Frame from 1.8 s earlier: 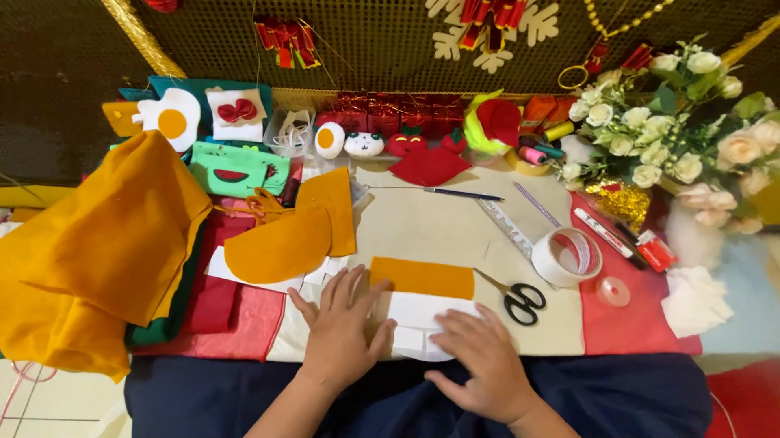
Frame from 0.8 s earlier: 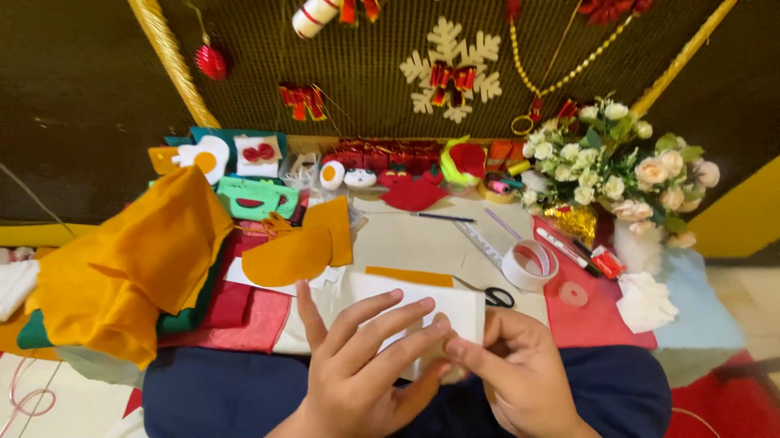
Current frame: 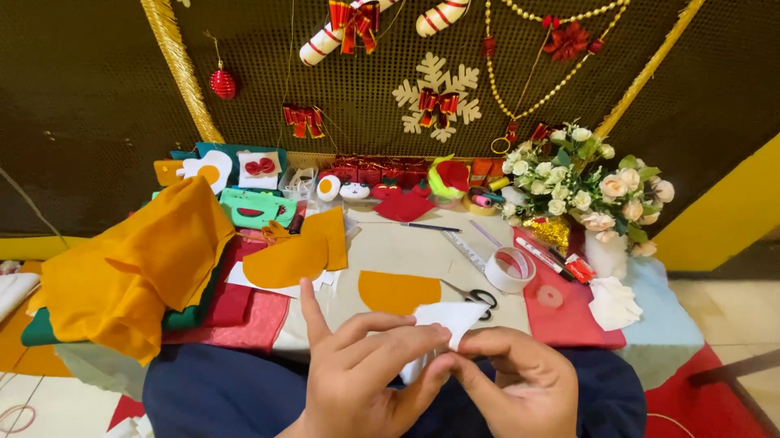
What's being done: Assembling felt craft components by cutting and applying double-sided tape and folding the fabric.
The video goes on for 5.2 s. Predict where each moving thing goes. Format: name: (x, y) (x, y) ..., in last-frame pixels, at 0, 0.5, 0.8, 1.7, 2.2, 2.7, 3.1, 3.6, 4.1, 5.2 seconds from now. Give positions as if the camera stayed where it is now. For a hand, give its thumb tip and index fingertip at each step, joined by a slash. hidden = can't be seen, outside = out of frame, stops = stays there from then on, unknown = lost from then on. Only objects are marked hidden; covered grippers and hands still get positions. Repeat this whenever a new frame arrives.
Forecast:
white half-round fabric piece: (441, 328) (431, 352) (428, 376) (492, 316) (468, 299) (459, 313) (454, 314) (470, 320) (462, 317) (457, 311)
long white tape backing strip: (448, 316) (432, 327) (430, 346) (292, 264) (308, 256) stops
small white tape backing piece: hidden hidden hidden (505, 323) (466, 304) (456, 312) (455, 312) (454, 321) (449, 314) (322, 274)
small white tape backing piece: hidden hidden hidden (470, 347) (447, 339) (420, 328) (416, 329) hidden hidden (425, 329)
left hand: (452, 352)/(442, 337) (423, 349)/(421, 355) (412, 342)/(411, 354) (262, 264)/(239, 252) (472, 346)/(467, 321) (457, 340)/(457, 344) (451, 337)/(451, 343) (454, 346)/(453, 335) (448, 337)/(444, 340) (301, 276)/(301, 281)
right hand: (447, 358)/(459, 345) (432, 361)/(436, 360) (444, 368)/(453, 364) (538, 306)/(517, 286) (504, 315)/(498, 307) (479, 342)/(462, 343) (465, 347)/(459, 350) (468, 353)/(459, 354) (458, 353)/(452, 348) (495, 333)/(487, 337)

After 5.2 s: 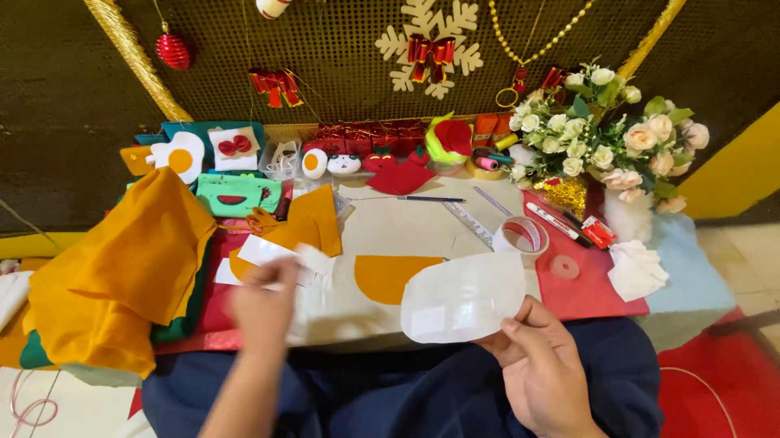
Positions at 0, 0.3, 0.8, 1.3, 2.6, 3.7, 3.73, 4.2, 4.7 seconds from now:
white half-round fabric piece: (463, 297) (463, 302) (466, 302) (437, 315) (462, 322) (474, 325) (477, 328) (472, 340) (466, 339)
small white tape backing piece: (313, 259) (291, 258) (256, 257) stops
small white tape backing piece: (428, 320) (432, 326) (432, 327) (414, 338) (428, 355) (429, 350) (430, 351) (421, 350) (418, 349)
left hand: (290, 264)/(291, 268) (261, 270)/(263, 271) (436, 364)/(399, 313) (431, 352)/(409, 372) (424, 371)/(420, 371) (434, 368)/(428, 358) (432, 368)/(427, 360) (422, 359)/(420, 363) (422, 363)/(417, 365)
right hand: (508, 320)/(499, 325) (514, 319)/(493, 299) (509, 323)/(495, 317) (454, 363)/(445, 331) (456, 376)/(446, 352) (454, 381)/(448, 355) (453, 381)/(447, 355) (446, 383)/(446, 352) (442, 381)/(441, 351)

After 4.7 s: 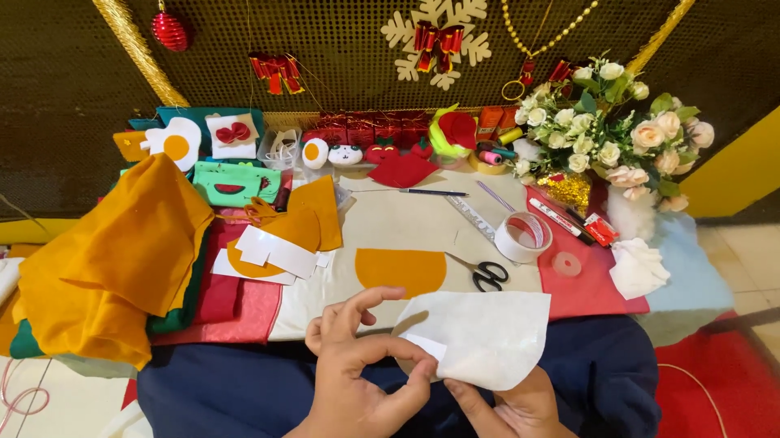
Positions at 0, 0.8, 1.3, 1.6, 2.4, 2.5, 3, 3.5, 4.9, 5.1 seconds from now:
white half-round fabric piece: (475, 338) (489, 290) (477, 291) (434, 282) (415, 317) (420, 316) (404, 286) (407, 278) (405, 268) (406, 268)
small white tape backing piece: (425, 348) (248, 249) stops
left hand: (431, 362)/(426, 365) (260, 243)/(250, 242) (320, 246)/(306, 246) (460, 274)/(425, 296) (373, 299)/(350, 311) (375, 293)/(361, 303) (364, 270)/(355, 283) (368, 262)/(358, 278) (369, 256)/(360, 264) (369, 256)/(360, 266)
right hand: (449, 380)/(449, 349) (508, 339)/(506, 310) (483, 325)/(486, 323) (454, 335)/(456, 340) (462, 312)/(473, 317) (464, 307)/(465, 302) (444, 280)/(449, 279) (446, 281)/(477, 262) (443, 275)/(468, 266) (442, 275)/(468, 266)

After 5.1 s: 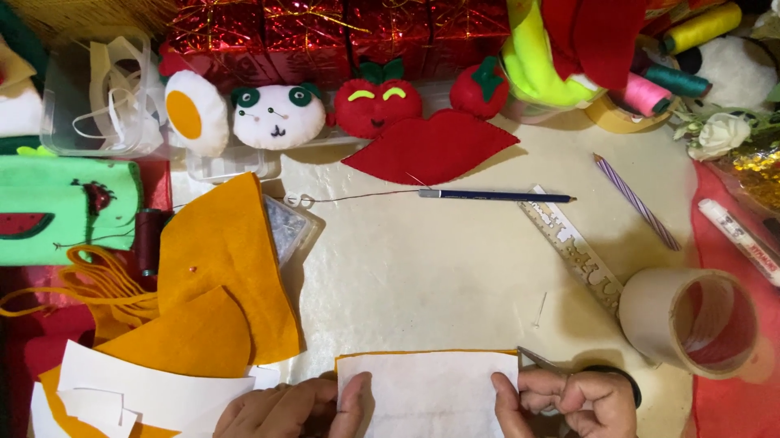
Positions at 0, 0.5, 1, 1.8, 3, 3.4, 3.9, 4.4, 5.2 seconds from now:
white half-round fabric piece: (429, 397) (429, 397) (428, 399) (428, 398) (428, 405) (425, 407) (422, 413) (419, 417) (429, 424)
black-handled scissors: (578, 376) (578, 376) (578, 376) (578, 376) (567, 365) (599, 374) (596, 372) (603, 371) (570, 373)
left hand: (355, 372)/(337, 400) (358, 367)/(334, 401) (356, 371)/(336, 403) (344, 363)/(333, 401) (330, 366)/(327, 416) (327, 370)/(327, 416) (331, 369)/(324, 415) (354, 398)/(321, 410) (355, 401)/(328, 410)
right hand: (497, 381)/(560, 402) (498, 383)/(560, 405) (494, 383)/(562, 408) (499, 381)/(562, 394) (531, 359)/(561, 374) (522, 352)/(559, 372) (552, 376)/(579, 383) (493, 418)/(523, 416) (525, 417)/(576, 425)

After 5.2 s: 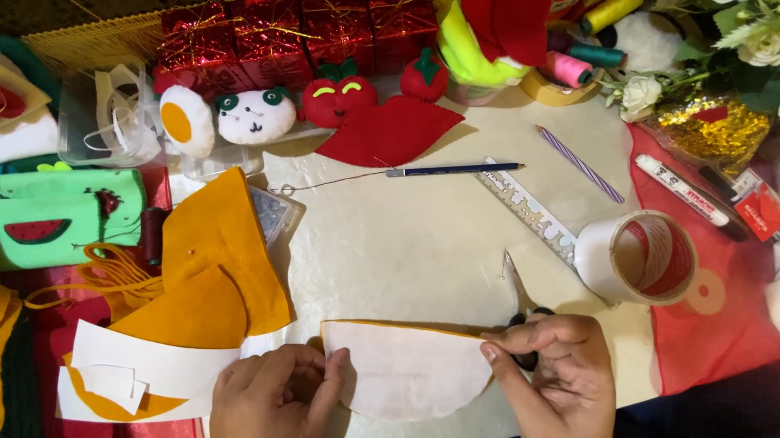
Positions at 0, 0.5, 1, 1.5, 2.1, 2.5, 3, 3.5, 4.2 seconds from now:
orange half-round felt piece: (412, 325) (399, 314) hidden hidden hidden hidden hidden hidden outside
left hand: (341, 356)/(319, 367) (327, 354)/(309, 381) (408, 398)/(383, 324) (409, 428)/(348, 337) outside/(337, 434) (391, 408)/(387, 356) (361, 385)/(331, 346) outside/(305, 421) outside
right hand: (487, 349)/(527, 345) (478, 329)/(495, 320) (397, 414)/(403, 326) (426, 420)/(447, 325) outside/(442, 437) (408, 424)/(390, 349) (418, 395)/(441, 356) outside/(418, 415) outside

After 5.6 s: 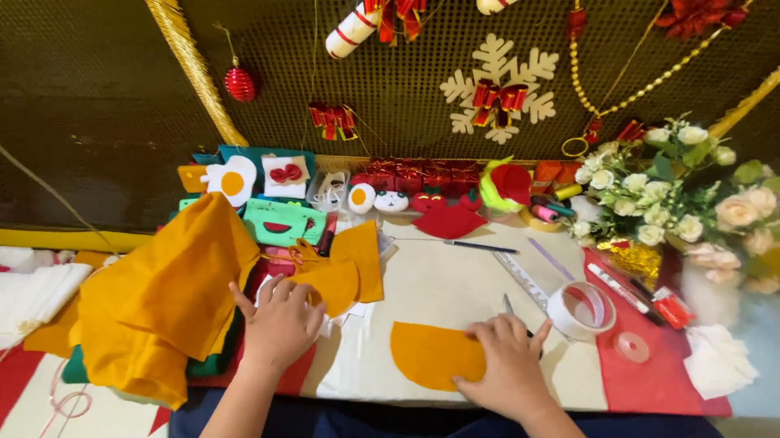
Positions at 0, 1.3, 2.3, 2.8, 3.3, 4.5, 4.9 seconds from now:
orange half-round felt piece: (439, 355) (496, 357) hidden hidden hidden hidden hidden
orange half-round felt piece: (324, 286) (442, 354) (467, 399) (480, 413) (480, 412) (470, 416) (469, 415)
left hand: (320, 308)/(314, 296) (406, 316)/(402, 307) (434, 365)/(441, 354) (477, 427)/(458, 371) (453, 420)/(450, 370) (404, 388)/(410, 342) (400, 386)/(413, 347)
right hand: (455, 383)/(467, 339) (505, 339)/(504, 301) (483, 410)/(486, 376) (527, 380)/(531, 380) (545, 360)/(536, 358) (550, 376)/(558, 336) (551, 382)/(561, 341)

